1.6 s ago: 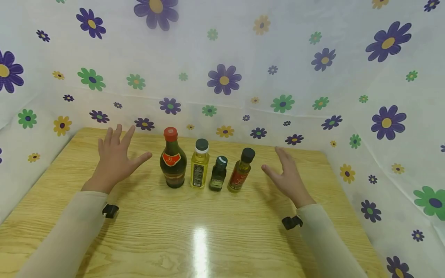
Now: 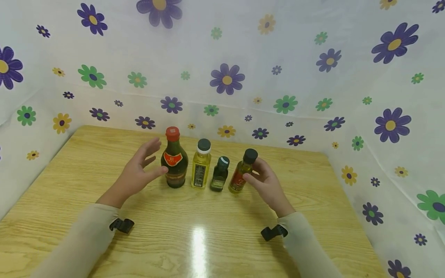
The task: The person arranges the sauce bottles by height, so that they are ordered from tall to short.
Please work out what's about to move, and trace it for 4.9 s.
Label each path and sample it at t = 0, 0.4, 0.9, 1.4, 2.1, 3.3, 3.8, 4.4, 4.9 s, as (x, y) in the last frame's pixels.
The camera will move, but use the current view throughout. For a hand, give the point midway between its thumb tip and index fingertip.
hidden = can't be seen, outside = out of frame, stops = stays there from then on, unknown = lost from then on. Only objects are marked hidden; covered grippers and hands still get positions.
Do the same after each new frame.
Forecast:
left hand: (166, 152) (175, 157) (178, 158) stops

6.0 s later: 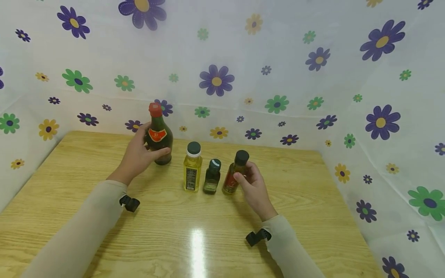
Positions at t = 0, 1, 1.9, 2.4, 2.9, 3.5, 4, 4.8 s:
left hand: (166, 135) (167, 137) (158, 140) (163, 152) (187, 163) (196, 161) (197, 162) (193, 159)

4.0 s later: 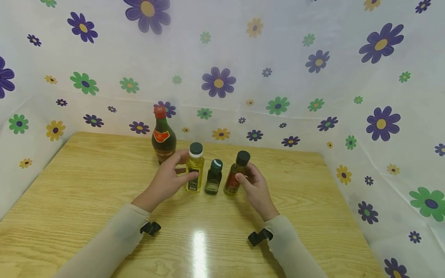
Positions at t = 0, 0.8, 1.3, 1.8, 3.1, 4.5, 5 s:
clear square bottle of yellow oil: (195, 168) (191, 165) (193, 154) (195, 145) stops
left hand: (199, 163) (195, 159) (196, 149) (198, 140) (197, 139) (184, 142) (157, 130)

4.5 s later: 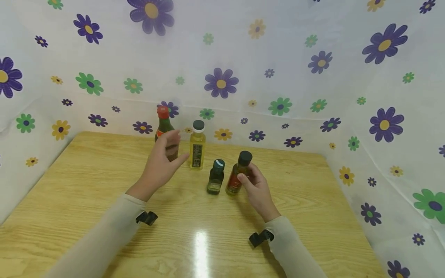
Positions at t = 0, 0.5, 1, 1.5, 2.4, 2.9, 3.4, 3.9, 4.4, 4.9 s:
oil bottle with red label and black cap: (238, 174) (239, 174) (239, 174) (239, 174) (246, 166) (244, 154) (235, 150) (226, 149) (221, 148) (223, 148)
left hand: (186, 142) (160, 129) (168, 129) (171, 132) stops
right hand: (240, 167) (240, 167) (240, 167) (240, 167) (247, 158) (245, 147) (235, 143) (226, 143) stops

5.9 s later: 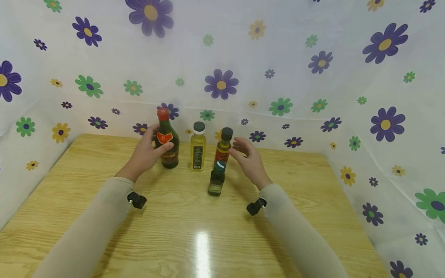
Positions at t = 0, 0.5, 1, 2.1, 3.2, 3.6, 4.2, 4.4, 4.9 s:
small dark green bottle: (217, 179) (217, 179) (217, 179) (217, 179) (227, 178) (233, 176) (245, 170) (247, 167) (247, 162)
right hand: (232, 144) (240, 161) (226, 175) (216, 175) (227, 175) (232, 172) (244, 166) (246, 164) (247, 158)

